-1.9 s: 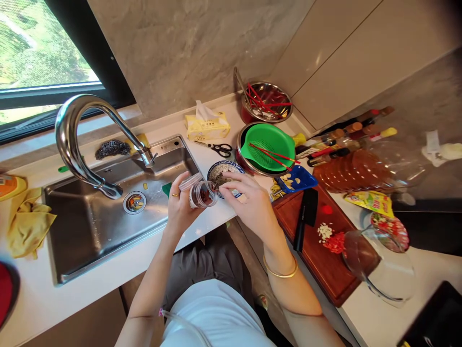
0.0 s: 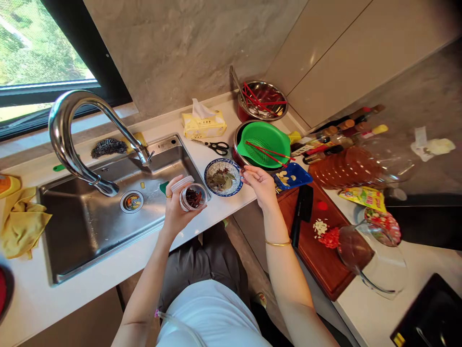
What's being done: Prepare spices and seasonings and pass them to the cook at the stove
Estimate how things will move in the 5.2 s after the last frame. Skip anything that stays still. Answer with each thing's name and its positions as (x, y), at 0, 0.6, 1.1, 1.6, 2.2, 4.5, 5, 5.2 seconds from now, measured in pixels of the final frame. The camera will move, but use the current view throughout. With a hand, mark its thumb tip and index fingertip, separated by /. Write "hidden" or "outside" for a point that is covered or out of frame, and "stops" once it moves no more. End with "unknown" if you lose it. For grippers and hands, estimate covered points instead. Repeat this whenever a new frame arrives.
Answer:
clear plastic spice jar: (193, 198) (201, 200) (211, 221) (231, 229) (256, 214) hidden hidden hidden
clear plastic jar lid: (183, 183) (190, 186) (222, 196) (241, 212) (263, 209) hidden hidden hidden
blue and white patterned bowl: (224, 177) (224, 177) (224, 177) (224, 177) (224, 177) (135, 220) (98, 237) (93, 232)
bay leaves and dried spices: (222, 178) (222, 178) (222, 178) (222, 178) (222, 178) (132, 220) (97, 238) (92, 234)
left hand: (205, 204)/(191, 184) (210, 206)/(197, 186) (213, 249)/(223, 215) (244, 225)/(238, 220) (263, 229)/(263, 208) (121, 239)/(121, 229) (89, 260)/(88, 253) (86, 255)/(85, 249)
right hand: (242, 173)/(243, 168) (224, 190)/(220, 181) (237, 181)/(211, 191) (238, 210)/(224, 212) (276, 226)/(271, 190) (144, 161)/(144, 156) (110, 180)/(109, 184) unknown

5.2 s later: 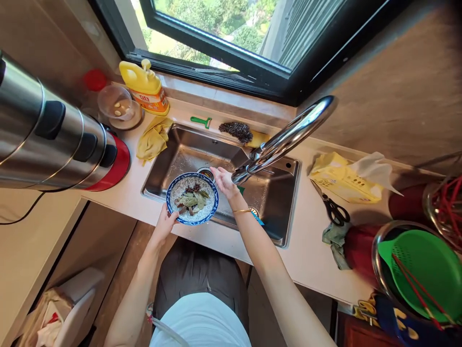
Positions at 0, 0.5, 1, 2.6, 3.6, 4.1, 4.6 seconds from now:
blue and white patterned bowl: (192, 199) (201, 189) (222, 188) (209, 179) (226, 189) (232, 198) (247, 212)
bay leaves and dried spices: (192, 200) (200, 190) hidden (213, 179) (227, 194) (238, 201) (252, 218)
left hand: (179, 210)/(176, 202) (185, 197)/(185, 190) (227, 196)/(227, 181) (216, 188)/(206, 167) (232, 195)/(232, 185) (236, 200)/(231, 185) (250, 211)/(248, 210)

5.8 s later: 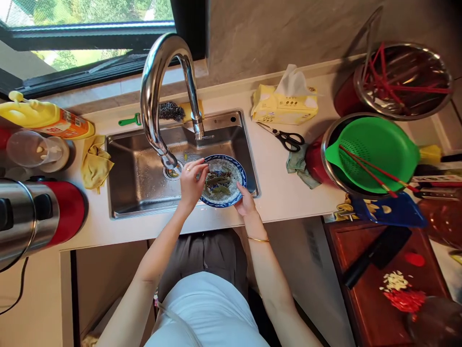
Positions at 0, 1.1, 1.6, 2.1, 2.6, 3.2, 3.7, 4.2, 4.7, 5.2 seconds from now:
blue and white patterned bowl: (221, 181) (230, 185) (223, 187) (222, 187) (223, 185) (220, 184) (215, 180) (212, 177) (212, 178) (218, 177)
bay leaves and dried spices: (219, 181) (231, 186) (225, 186) (224, 186) (225, 184) (225, 181) (220, 177) (220, 173) (220, 173) (231, 173)
left hand: (207, 168)/(210, 167) (232, 183)/(233, 166) (227, 185)/(224, 168) (224, 185)/(222, 169) (224, 182)/(221, 167) (226, 185)/(218, 166) (224, 181)/(213, 162) (223, 177)/(213, 160) (221, 177)/(212, 159) (229, 172)/(216, 156)
right hand: (235, 182)/(232, 180) (246, 186)/(242, 183) (239, 185)/(234, 182) (235, 184)/(232, 181) (233, 179)/(231, 178) (225, 175)/(226, 171) (216, 169)/(219, 162) (209, 167)/(211, 158) (206, 167)/(213, 157) (208, 170)/(209, 154)

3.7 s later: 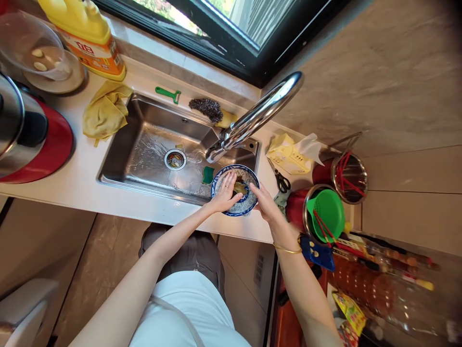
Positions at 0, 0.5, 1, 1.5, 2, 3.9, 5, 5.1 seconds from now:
blue and white patterned bowl: (235, 190) (235, 186) (236, 187) (246, 190) (266, 198) outside outside outside
bay leaves and dried spices: (239, 189) (243, 185) (244, 185) (254, 189) (264, 194) (256, 286) outside outside
left hand: (242, 194)/(237, 174) (243, 191)/(238, 172) (243, 190)/(239, 171) (253, 189)/(246, 171) (273, 202)/(272, 181) (301, 336)/(292, 312) outside outside
right hand: (248, 183)/(247, 177) (246, 179)/(246, 171) (246, 178)/(246, 171) (251, 182)/(251, 169) (285, 194)/(277, 186) outside unknown

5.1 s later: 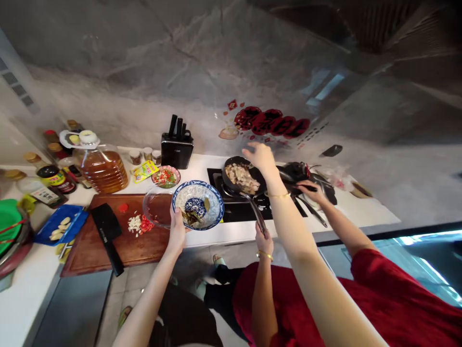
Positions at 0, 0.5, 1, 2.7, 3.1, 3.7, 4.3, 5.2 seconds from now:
blue and white patterned bowl: (197, 205) (145, 232) (127, 247) (196, 208) (192, 208) (134, 236) (119, 242) (172, 220)
bay leaves and dried spices: (193, 217) (164, 232) (146, 245) (240, 177) stops
left hand: (177, 207)/(176, 200) (111, 243)/(116, 227) (90, 257)/(101, 239) (177, 206)/(177, 200) (171, 207)/(171, 200) (99, 242)/(110, 224) (82, 253)/(94, 231) (147, 223)/(147, 215)
right hand: (243, 153)/(246, 148) (148, 241)/(156, 219) (100, 280)/(96, 269) (250, 154)/(256, 153) (224, 163)/(221, 164) (116, 270)/(109, 262) (103, 287)/(90, 279) (244, 162)/(243, 159)

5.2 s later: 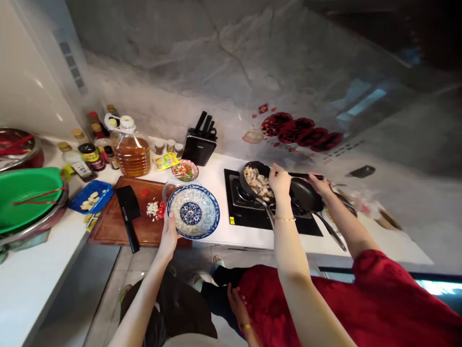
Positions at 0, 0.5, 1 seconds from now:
blue and white patterned bowl: (193, 212) (108, 211) hidden
left hand: (171, 210)/(170, 203) (71, 237)/(77, 224) unknown
right hand: (271, 168)/(269, 164) (145, 236)/(145, 232) (17, 320)/(31, 304)

